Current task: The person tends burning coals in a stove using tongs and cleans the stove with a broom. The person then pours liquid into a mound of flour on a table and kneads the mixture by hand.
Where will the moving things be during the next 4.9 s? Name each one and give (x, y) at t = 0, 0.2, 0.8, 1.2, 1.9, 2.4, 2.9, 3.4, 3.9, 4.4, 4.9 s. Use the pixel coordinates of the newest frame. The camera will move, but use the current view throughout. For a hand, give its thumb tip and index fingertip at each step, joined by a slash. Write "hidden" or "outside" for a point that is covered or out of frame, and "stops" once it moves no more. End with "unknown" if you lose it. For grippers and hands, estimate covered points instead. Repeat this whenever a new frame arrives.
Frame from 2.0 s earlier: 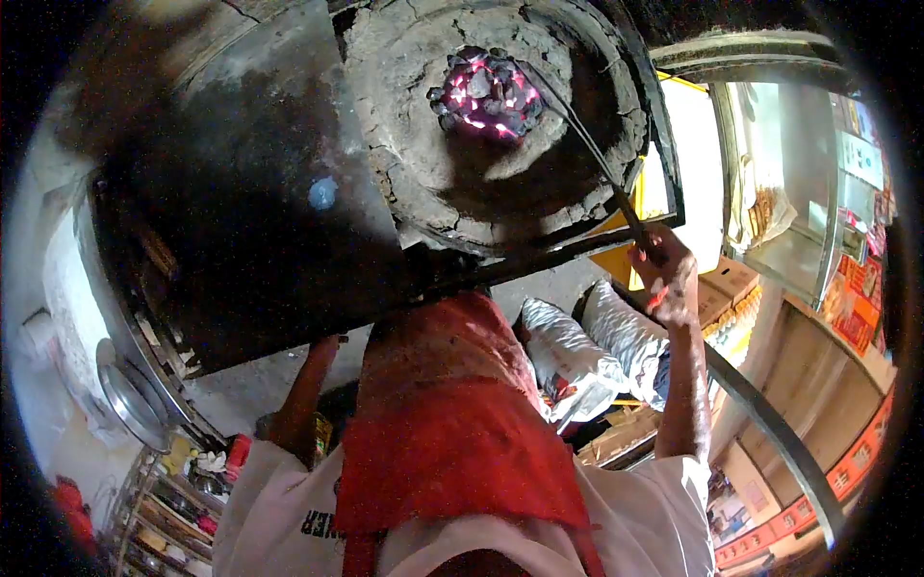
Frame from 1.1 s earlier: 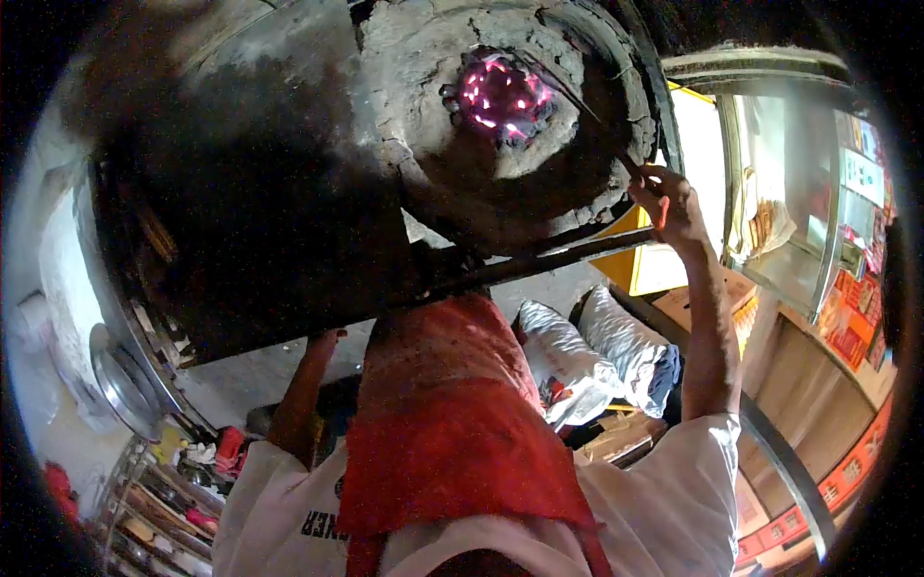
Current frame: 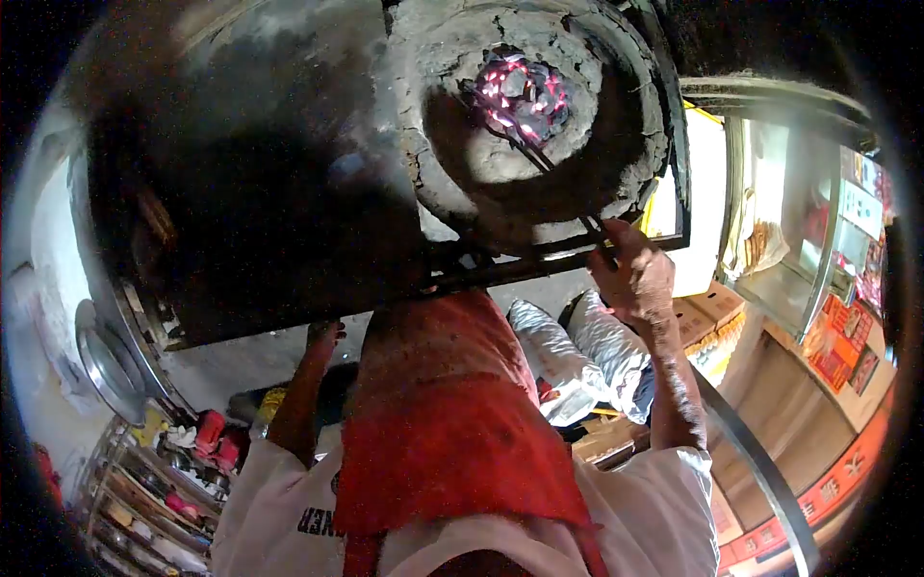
long metal tongs: (552, 170) (545, 171) (564, 186) (545, 199) (544, 197) (526, 175) (504, 147) (545, 192) (545, 200) (527, 183) (532, 182)
right hand: (600, 257)/(610, 227) (591, 255)/(605, 223) (609, 290)/(614, 265) (583, 311)/(594, 284) (592, 296)/(601, 266) (559, 280)/(573, 252) (535, 221)/(553, 194) (573, 306)/(586, 279) (565, 310)/(583, 284) (553, 277)/(571, 253) (550, 267)/(568, 241)

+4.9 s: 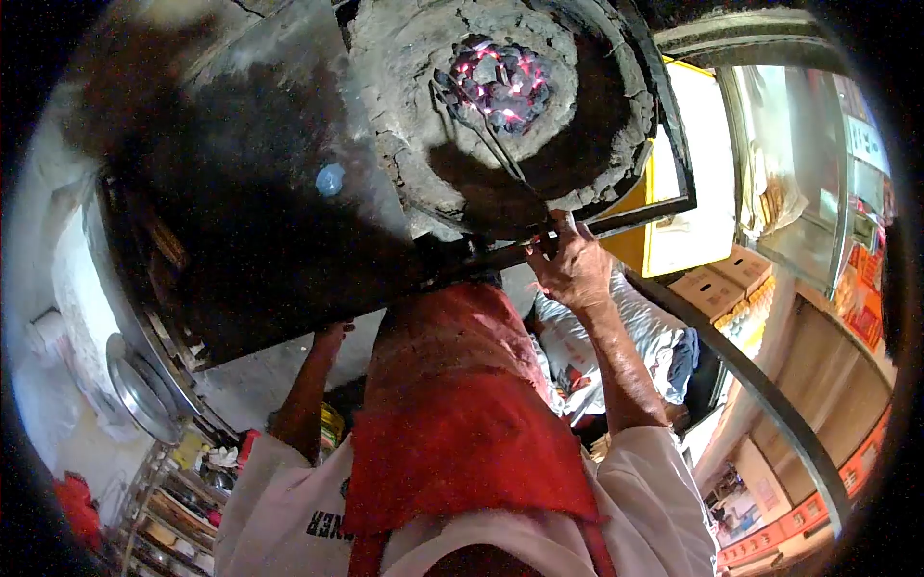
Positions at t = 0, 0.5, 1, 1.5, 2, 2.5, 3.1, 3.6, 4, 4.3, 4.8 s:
long metal tongs: (507, 162) (565, 188) (575, 199) (526, 193) (572, 192) (565, 183) (505, 175) (525, 195) (558, 184) (616, 207) (644, 394)
left hand: (341, 312)/(347, 311) (348, 312)/(352, 311) (353, 313)/(355, 313) (347, 318)/(351, 318) (354, 315)/(355, 313) (348, 314)/(349, 316) (344, 324)/(346, 323) (345, 320)/(346, 317) (336, 322)/(338, 319) (343, 331)/(346, 330) (429, 336)/(431, 320)
right hand: (539, 246)/(555, 216) (584, 281)/(596, 258) (597, 299)/(612, 272) (573, 286)/(583, 259) (598, 313)/(611, 291) (585, 311)/(603, 286) (549, 269)/(565, 238) (567, 319)/(581, 297) (559, 302)/(574, 289) (576, 353)/(597, 334) (603, 439)/(605, 430)

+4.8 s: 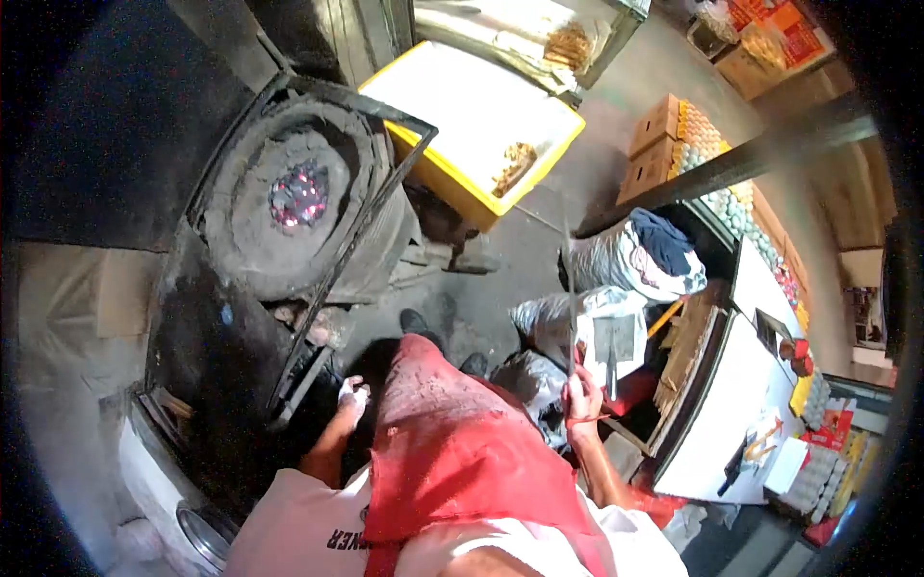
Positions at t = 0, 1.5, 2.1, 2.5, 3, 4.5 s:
long metal tongs: (572, 296) (605, 140) (594, 162) (597, 148) (560, 207) hidden
left hand: (366, 392)/(362, 379) (445, 303)/(444, 297) (451, 268)/(452, 271) (420, 301)/(421, 304) (378, 353)/(383, 358) (204, 467)/(205, 470)
right hand: (568, 375)/(572, 366) (609, 155)/(613, 160) (610, 168)/(612, 170) (610, 169)/(613, 171) (586, 227)/(587, 231) (374, 373)/(367, 366)

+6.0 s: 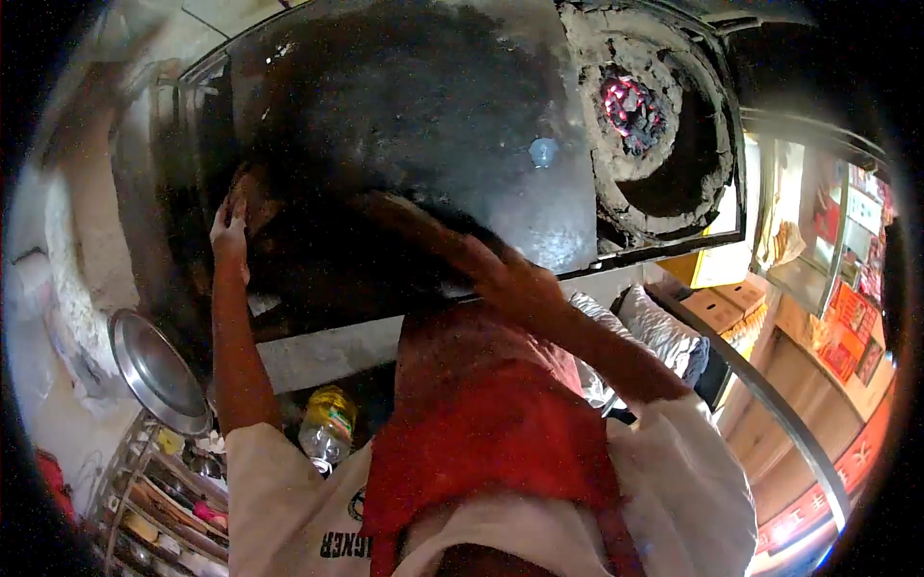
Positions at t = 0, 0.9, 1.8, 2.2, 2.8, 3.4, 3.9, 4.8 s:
short straw hand broom: (419, 226) (536, 210) (722, 269) (714, 297) (716, 225) (493, 259) hidden hidden
large black metal stove plate: (411, 151) (430, 145) (535, 130) (685, 160) (668, 146) stops
brownish rag: (256, 198) (250, 205) (346, 177) (594, 161) (601, 176) stops
left hand: (236, 203)/(225, 195) (233, 200)/(222, 220) (328, 150)/(338, 149) (581, 121)/(570, 128) (575, 195)/(564, 183) (364, 427)/(371, 425) (405, 430)/(404, 421) (280, 499)/(280, 491)
right hand: (485, 286)/(479, 241) (605, 269)/(603, 237) (706, 301)/(712, 291) (696, 329)/(699, 322) (710, 307)/(711, 274) (523, 310)/(521, 279) (401, 382)/(391, 369) outside

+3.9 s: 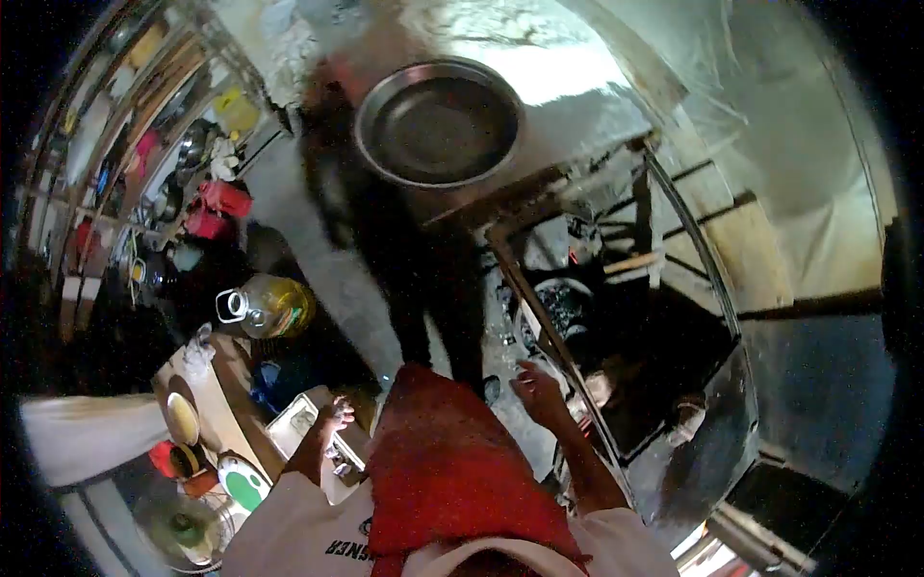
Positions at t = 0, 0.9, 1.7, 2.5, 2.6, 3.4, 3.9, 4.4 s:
round stainless steel basin: (439, 124) (439, 124) (439, 124) (439, 124) (439, 124) (439, 124) (439, 124) (480, 180)
left hand: (340, 398)/(349, 395) (221, 253)/(229, 253) (238, 157)/(241, 165) (341, 67)/(338, 71) (353, 59)/(351, 63) (353, 52)/(360, 57) (410, 67)/(419, 81) (473, 114)/(478, 122)
right hand: (517, 384)/(521, 371) (177, 71)/(175, 55) outside outside outside unknown

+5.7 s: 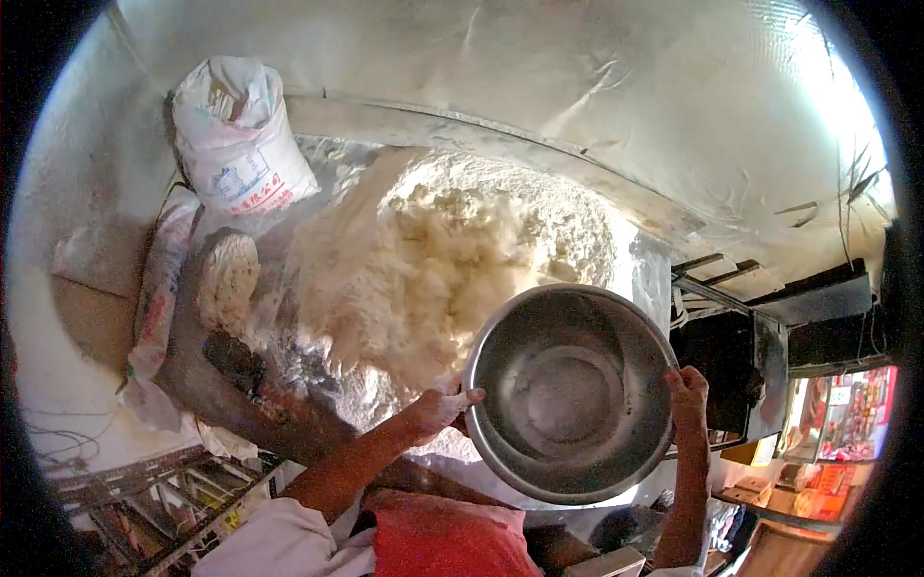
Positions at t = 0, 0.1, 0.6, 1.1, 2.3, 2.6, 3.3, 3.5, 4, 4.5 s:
round stainless steel basin: (572, 394) (574, 393) (599, 366) (617, 395) (626, 380) (633, 363) (671, 284) (686, 301) (629, 442) (542, 539)
left hand: (483, 391)/(489, 383) (486, 385)/(492, 379) (512, 341)/(516, 350) (527, 385)/(531, 393) (521, 401)/(528, 405) (530, 388)/(538, 394) (584, 374)/(589, 369) (572, 380)/(585, 367) (569, 468)/(564, 461) (534, 537)/(534, 535)
right hand: (670, 372)/(673, 386) (670, 367)/(673, 381) (686, 335)/(694, 353) (705, 354)/(713, 369) (712, 318)/(716, 326) (721, 292)/(724, 296) (754, 293)/(773, 285) (797, 354)/(813, 337) (630, 542)/(619, 538) outside

